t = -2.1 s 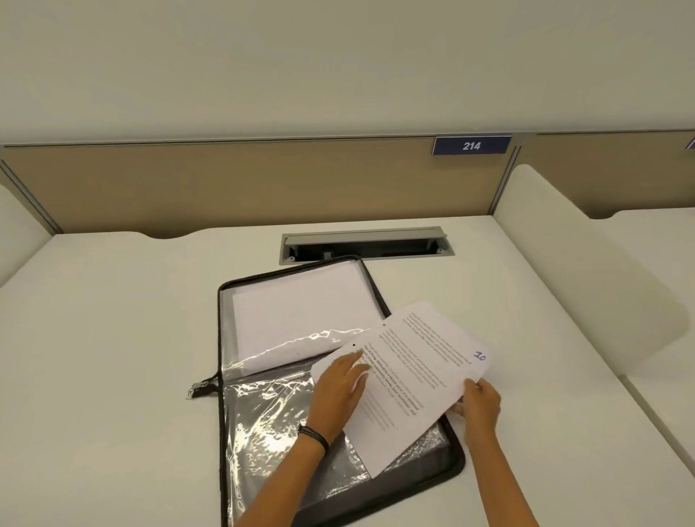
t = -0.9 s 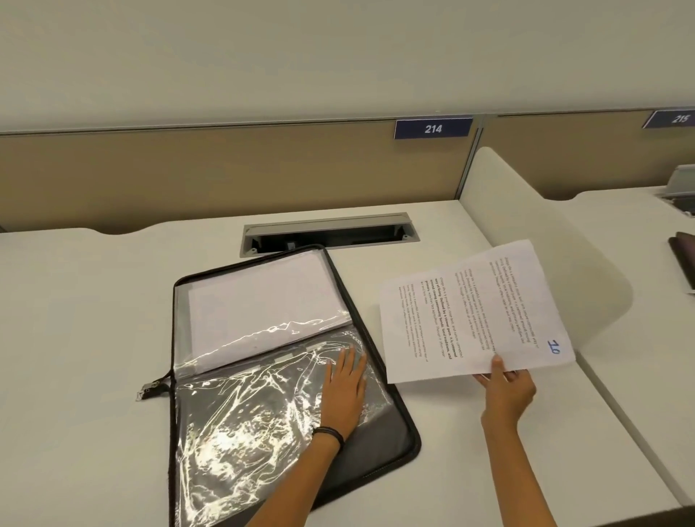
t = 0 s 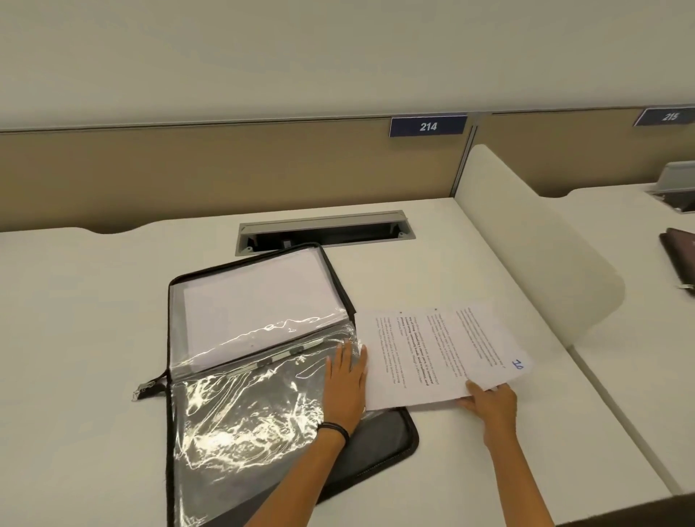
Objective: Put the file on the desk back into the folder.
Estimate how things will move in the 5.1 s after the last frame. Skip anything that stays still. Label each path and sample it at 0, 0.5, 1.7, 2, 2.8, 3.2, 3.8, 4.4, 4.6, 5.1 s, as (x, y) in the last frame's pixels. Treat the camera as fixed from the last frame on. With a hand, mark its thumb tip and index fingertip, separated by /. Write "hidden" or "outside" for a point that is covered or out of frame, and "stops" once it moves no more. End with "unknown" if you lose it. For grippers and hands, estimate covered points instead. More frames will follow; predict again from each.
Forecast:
left hand: (364, 363)/(364, 364) (364, 388)/(362, 350) (352, 344)/(351, 328) (347, 332)/(348, 337) (349, 320)/(348, 326) (359, 331)/(353, 338) (378, 352)/(369, 343) (387, 395)/(383, 387) stops
right hand: (466, 382)/(483, 368) (462, 371)/(485, 346) (369, 331)/(370, 309) (372, 331)/(372, 314) (355, 335)/(359, 332) (354, 326)/(354, 316) (384, 366)/(382, 366) (401, 411)/(381, 386) (397, 394)/(382, 388) (381, 392)/(378, 394)

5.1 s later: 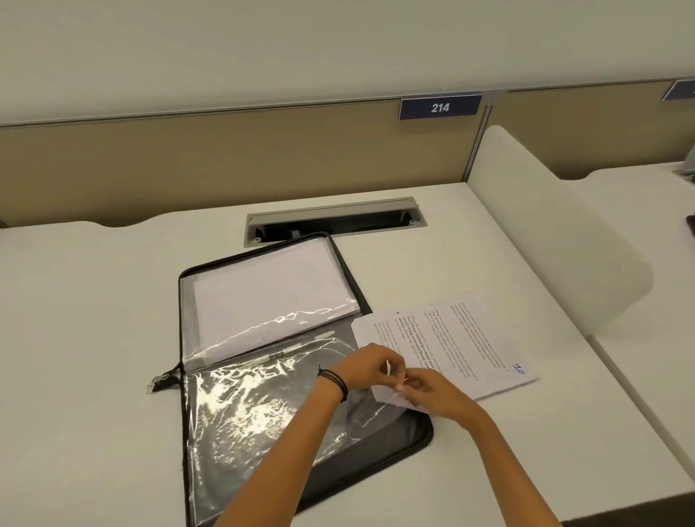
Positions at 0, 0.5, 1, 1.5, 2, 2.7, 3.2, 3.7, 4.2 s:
printed white sheet marked 10: (442, 348) (442, 347) (435, 353) (415, 357) (379, 369) (312, 400) (285, 410) (255, 417) (248, 414)
left hand: (402, 384)/(398, 379) (403, 389)/(398, 382) (394, 378)/(399, 367) (283, 345)/(291, 340) (201, 385)/(182, 366) (189, 381)/(175, 364) (190, 382)/(178, 364) (197, 386)/(186, 366) (245, 338)/(247, 313)
right hand: (394, 385)/(392, 386) (407, 370)/(396, 375) (482, 334)/(494, 322) (479, 323)/(476, 312) (438, 329)/(436, 323) (382, 350)/(382, 347) (366, 357)/(372, 356) (346, 355)/(345, 337) (303, 401)/(313, 382)

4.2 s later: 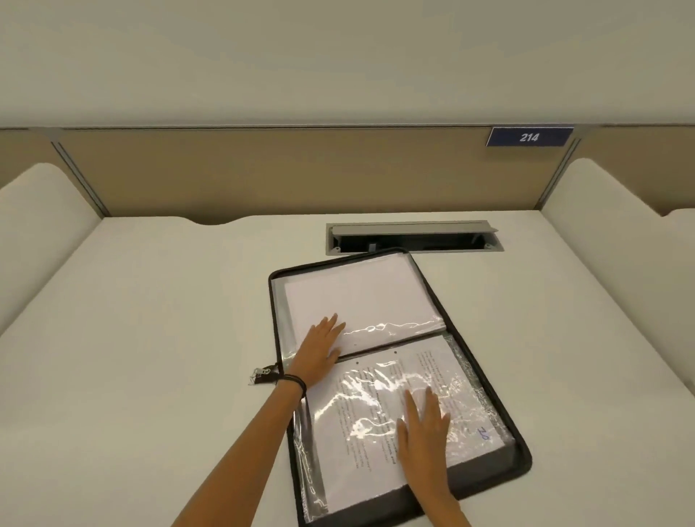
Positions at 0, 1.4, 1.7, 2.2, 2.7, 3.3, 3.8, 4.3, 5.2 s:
printed white sheet marked 10: (396, 418) (402, 404) (402, 404) (402, 404) (402, 404) (402, 404) (402, 404) hidden hidden
blue zip folder with clear plastic sleeves: (371, 351) (348, 375) (344, 387) (348, 398) (345, 399) (348, 397) (342, 402) (338, 400) (349, 392)
left hand: (342, 343)/(342, 319) (325, 396)/(311, 360) (316, 428)/(305, 389) (299, 436)/(303, 406) (225, 403)/(213, 399) (226, 374)/(233, 387) (340, 346)/(347, 351) (379, 395)/(378, 376) (386, 412)/(380, 368)
right hand: (403, 412)/(405, 394) (420, 386)/(420, 364) (419, 374)/(418, 348) (419, 368)/(422, 340) (431, 391)/(439, 369) (429, 381)/(434, 363) (430, 370)/(421, 358) (437, 412)/(432, 400) (448, 414)/(474, 389)

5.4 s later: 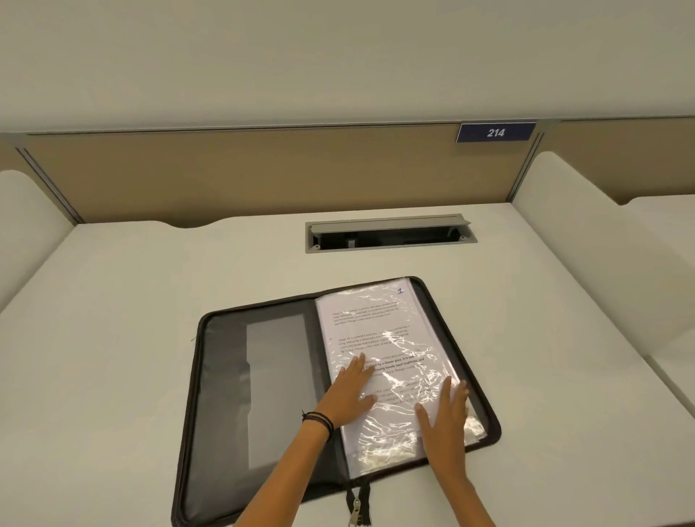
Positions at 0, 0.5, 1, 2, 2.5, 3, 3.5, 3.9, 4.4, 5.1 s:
left hand: (376, 391)/(371, 358) (391, 339)/(388, 332) (371, 344)/(351, 312) (381, 331)/(363, 346) (371, 335)/(349, 309) (403, 335)/(391, 329) (373, 337)/(381, 326) (372, 340)/(366, 328) (370, 345)/(376, 338) (370, 342)/(364, 319)
right hand: (421, 402)/(451, 375) (399, 406)/(398, 372) (417, 406)/(447, 376) (439, 394)/(438, 376) (419, 412)/(457, 373) (414, 408)/(409, 371) (410, 401)/(414, 372) (409, 397)/(399, 384) (422, 411)/(437, 374) (417, 407)/(449, 378)

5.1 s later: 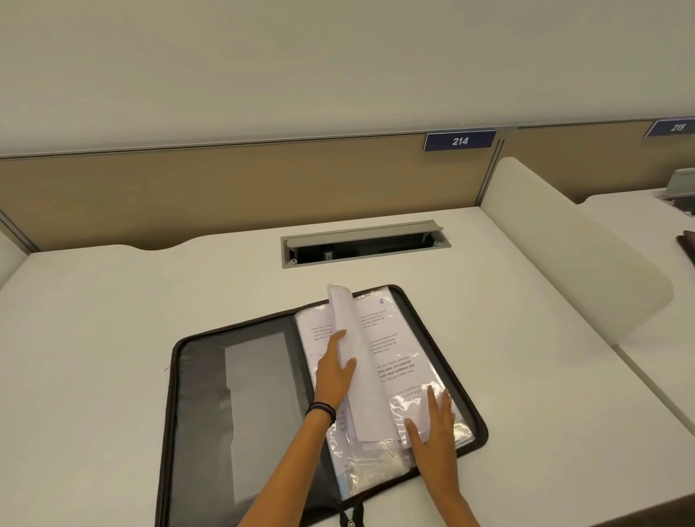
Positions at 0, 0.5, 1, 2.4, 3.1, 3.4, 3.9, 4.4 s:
left hand: (354, 356)/(346, 332) (355, 337)/(360, 354) (354, 355)/(346, 331) (358, 354)/(356, 357) (367, 348)/(343, 321) (294, 358)/(294, 345) (193, 412)/(169, 404) (169, 419)/(143, 402)
right hand: (405, 418)/(434, 385) (394, 414)/(391, 390) (414, 417)/(440, 383) (423, 403)/(420, 384) (403, 400)/(409, 371) (449, 378)/(436, 368) (457, 403)/(457, 383) (466, 406)/(454, 390)

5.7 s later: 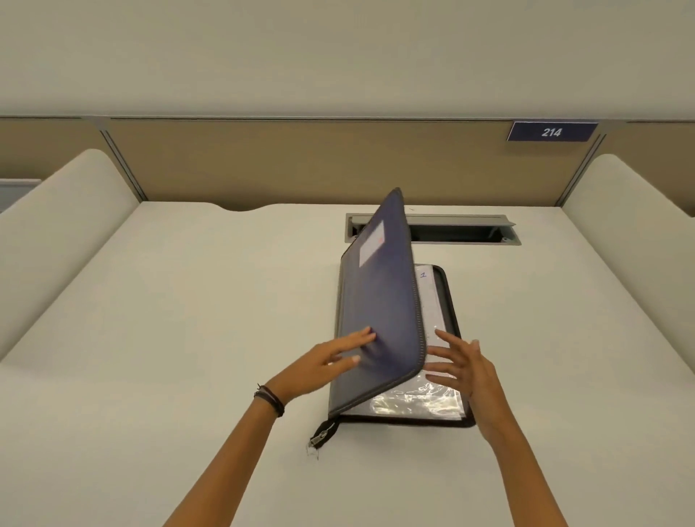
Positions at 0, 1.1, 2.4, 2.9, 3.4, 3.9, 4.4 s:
blue zip folder with clear plastic sleeves: (380, 321) (401, 336) stops
left hand: (359, 357)/(375, 333) (321, 427)/(322, 427) (325, 428)/(327, 428) (322, 426)/(315, 429) (319, 418)/(312, 420) (329, 418)/(326, 418) (331, 418)/(323, 420)
right hand: (474, 339)/(435, 330) (429, 396)/(423, 378) (322, 425)/(324, 429) (322, 424)/(326, 427) (336, 462)/(333, 437) (345, 432)/(344, 428) (335, 428)/(336, 443)

